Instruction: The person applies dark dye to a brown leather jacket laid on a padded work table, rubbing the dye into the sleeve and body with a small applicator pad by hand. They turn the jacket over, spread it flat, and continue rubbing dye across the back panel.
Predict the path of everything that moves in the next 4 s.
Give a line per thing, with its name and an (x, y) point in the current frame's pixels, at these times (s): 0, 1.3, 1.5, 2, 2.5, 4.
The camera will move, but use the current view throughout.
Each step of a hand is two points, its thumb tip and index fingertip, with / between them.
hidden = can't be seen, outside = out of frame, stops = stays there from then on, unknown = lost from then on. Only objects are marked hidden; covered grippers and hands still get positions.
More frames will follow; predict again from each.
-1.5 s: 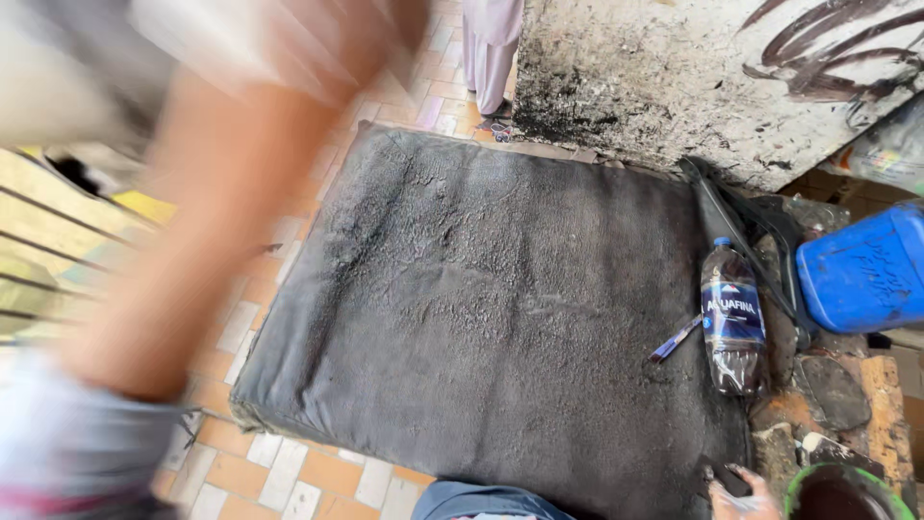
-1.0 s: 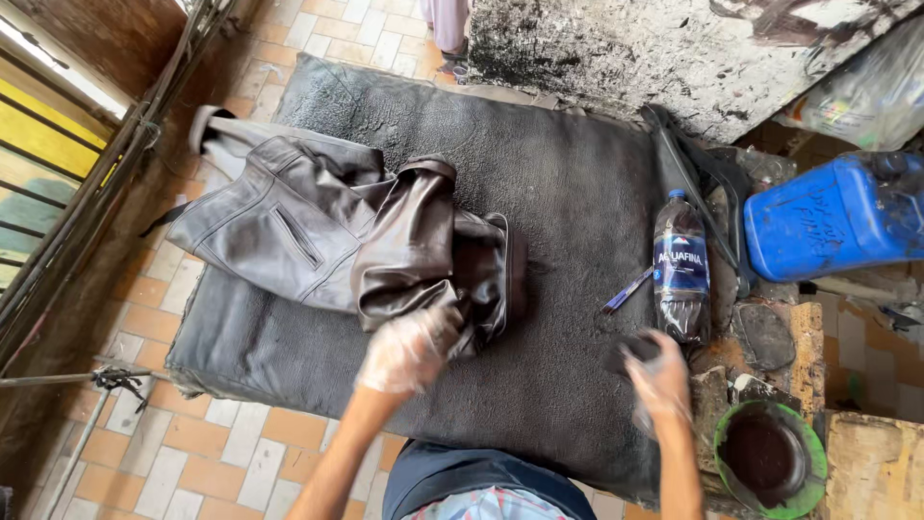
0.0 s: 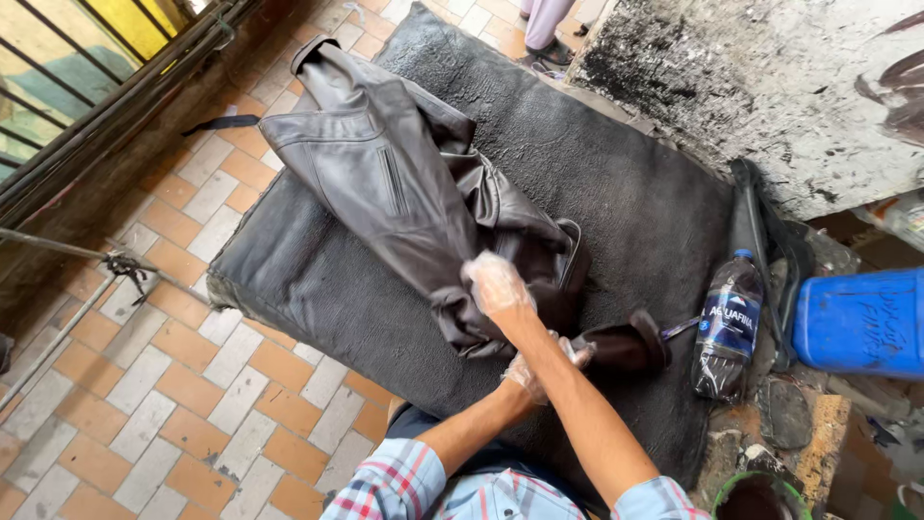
brown leather jacket: (433, 217) (432, 214) (431, 215) (425, 214) (425, 261) (483, 297)
small dark applicator pad: hidden hidden hidden (538, 317) (653, 304) hidden
left hand: (569, 366)/(587, 343) (574, 375)/(587, 361) (574, 381)/(588, 366) (552, 386)/(569, 362) (303, 456)/(301, 450) (376, 302)/(359, 285)
right hand: (480, 275)/(468, 266) (454, 290)/(451, 293) (459, 299)/(452, 300) (550, 343)/(545, 310) (642, 307)/(656, 283) (575, 357)/(556, 325)

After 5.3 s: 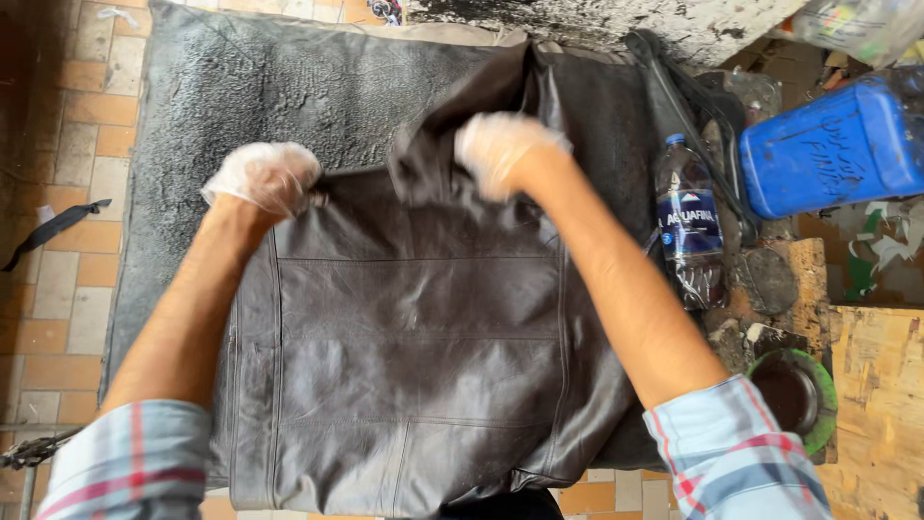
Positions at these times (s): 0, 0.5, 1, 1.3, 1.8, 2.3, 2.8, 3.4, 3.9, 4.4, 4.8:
brown leather jacket: (411, 325) (355, 271) (346, 274) (340, 277) (350, 290) (336, 279) (336, 283) (409, 260) (374, 276) (366, 277) (357, 276)
small dark applicator pad: hidden hidden (536, 426) (566, 416) (634, 343) (623, 352) stops
left hand: (303, 181)/(292, 180) (204, 227)/(132, 224) (163, 414)/(144, 396) (166, 396)/(140, 391) (521, 426)/(511, 401) (568, 335)/(544, 293) (529, 329)/(531, 325) (563, 324)/(579, 290) (585, 341)/(557, 306) (517, 361)/(516, 336) (529, 362)/(529, 340)
right hand: (493, 180)/(482, 164) (587, 344)/(598, 306) (542, 419)/(530, 383) (563, 406)/(560, 378) (609, 331)/(622, 316) (588, 221)/(553, 210) (570, 233)/(557, 227) (571, 232)/(586, 229) (608, 279)/(570, 269) (574, 301)/(566, 293) (605, 258)/(565, 268)

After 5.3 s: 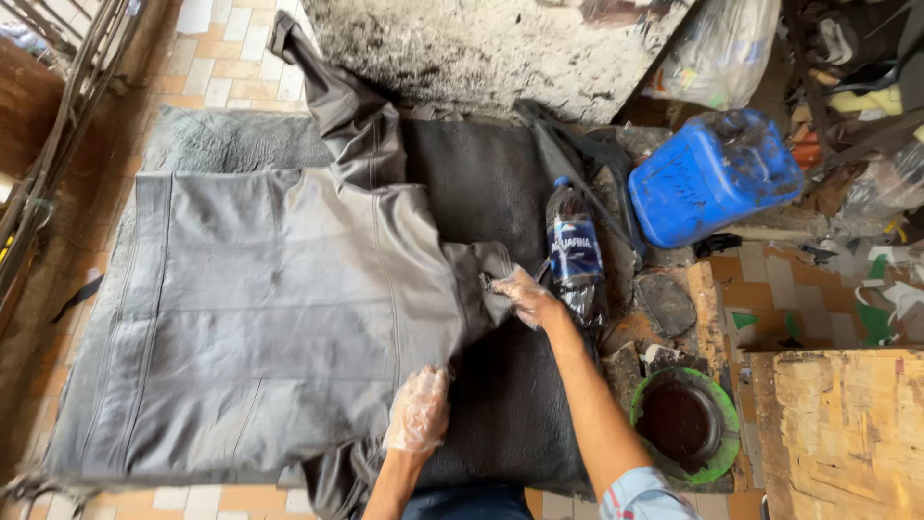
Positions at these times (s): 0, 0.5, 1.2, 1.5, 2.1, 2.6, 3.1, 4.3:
left hand: (446, 397)/(444, 371) (439, 404)/(449, 376) (443, 419)/(439, 392) (436, 420)/(435, 393) (427, 420)/(436, 391) (425, 418)/(447, 393) (426, 465)/(432, 414) (434, 468)/(434, 427)
right hand: (484, 275)/(493, 262) (473, 278)/(466, 247) (452, 262)/(448, 242) (420, 268)/(415, 258) (457, 293)/(454, 287) (517, 314)/(507, 315) (469, 295)/(484, 272) (480, 378)/(506, 355)

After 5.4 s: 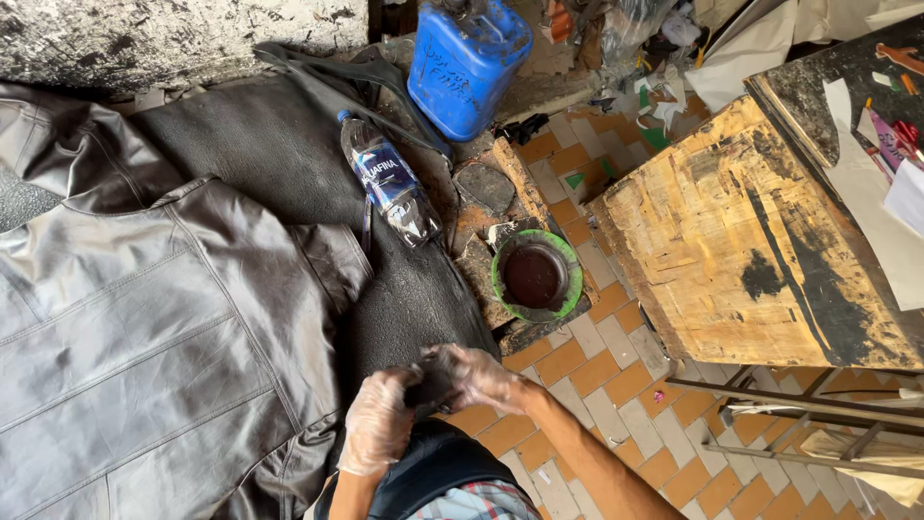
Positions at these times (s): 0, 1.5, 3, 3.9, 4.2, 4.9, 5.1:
brown leather jacket: (144, 347) (144, 347) (176, 351) (174, 372) stops
small dark applicator pad: (432, 384) (563, 271) (132, 435) (220, 380) (199, 376) (285, 316) (155, 372)
left hand: (407, 400)/(414, 369) outside outside outside outside outside outside
right hand: (459, 380)/(429, 359) (559, 272)/(566, 260) (141, 440)/(132, 431) (223, 391)/(217, 374) (205, 381)/(191, 378) (275, 316)/(268, 309) (173, 364)/(160, 354)

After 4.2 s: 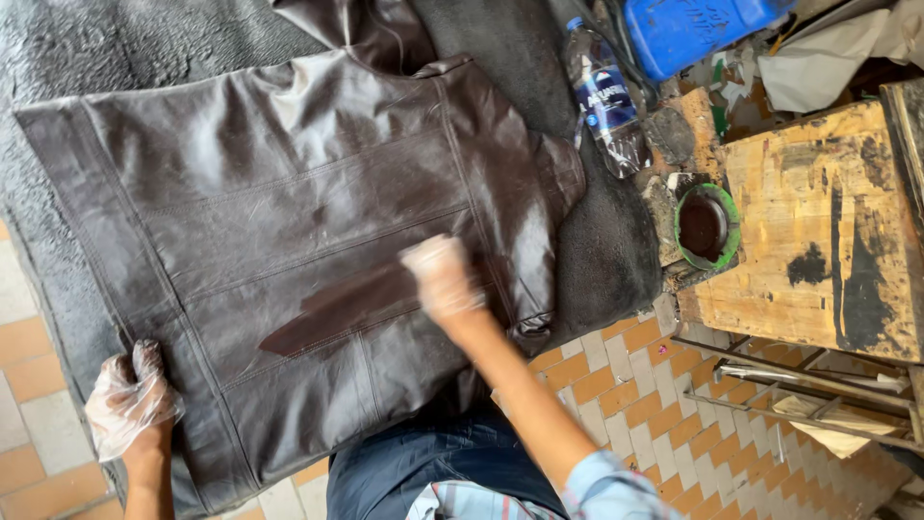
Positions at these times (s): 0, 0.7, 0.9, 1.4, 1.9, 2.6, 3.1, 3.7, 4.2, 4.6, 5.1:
brown leather jacket: (325, 253) (323, 258) (325, 254) (325, 257) (321, 251) (324, 251) (324, 247) (322, 240) (351, 249) (340, 245) (319, 244)
small dark applicator pad: (414, 260) (478, 218) (366, 248) (510, 278) (504, 301) (491, 317) (530, 374) (476, 378) (542, 344) (474, 375) (650, 299)
left hand: (149, 352)/(149, 384) (151, 360)/(150, 381) (154, 357)/(150, 367) (150, 350)/(153, 371) (148, 351)/(149, 373) (149, 347)/(153, 367) (180, 400)/(152, 418) (198, 483)/(181, 469) (210, 462)/(217, 458) (239, 480)/(216, 460) (228, 421)/(206, 420)
right hand: (421, 266)/(407, 260) (469, 217)/(463, 208) (382, 243)/(373, 231) (507, 273)/(497, 265) (502, 289)/(494, 286) (494, 320)/(483, 312) (531, 377)/(525, 355) (480, 383)/(476, 365) (544, 363)/(539, 342) (473, 381)/(473, 361) (632, 308)/(639, 294)

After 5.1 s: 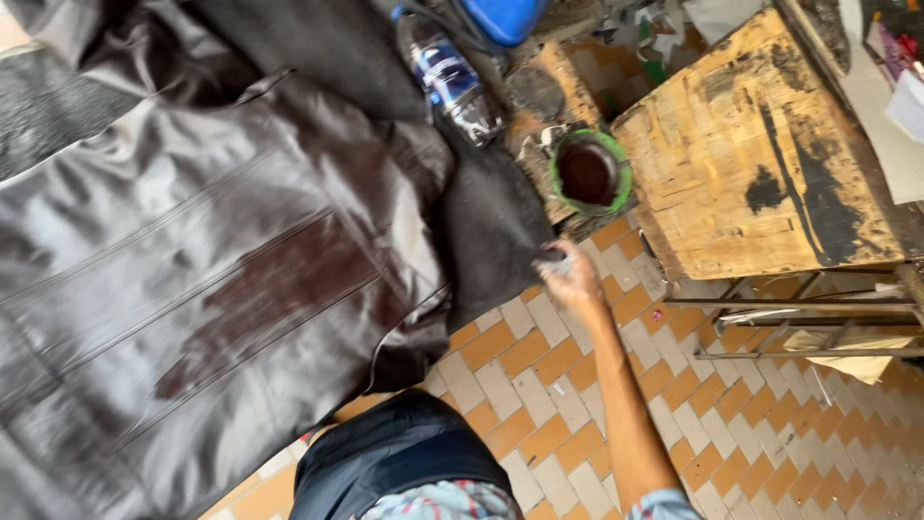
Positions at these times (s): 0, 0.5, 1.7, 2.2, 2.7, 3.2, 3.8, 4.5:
brown leather jacket: (217, 282) (205, 280) (228, 279) (239, 277) (241, 280) (230, 276) (228, 276) (195, 288)
small dark applicator pad: (552, 259) (576, 167) (348, 313) (324, 324) (402, 317) (381, 300) (408, 349) (308, 357)
left hand: (144, 471)/(125, 475) (149, 462)/(136, 482) (153, 466)/(140, 501) (155, 468)/(145, 500) (162, 468)/(154, 499) (156, 466)/(145, 495) (154, 461)/(144, 489) (149, 474)/(151, 494)
right hand: (534, 272)/(541, 256) (576, 168)/(579, 147) (350, 314)/(333, 315) (337, 326)/(318, 325) (392, 327)/(382, 327) (386, 316)/(379, 301) (408, 352)/(400, 342) (320, 364)/(310, 346)

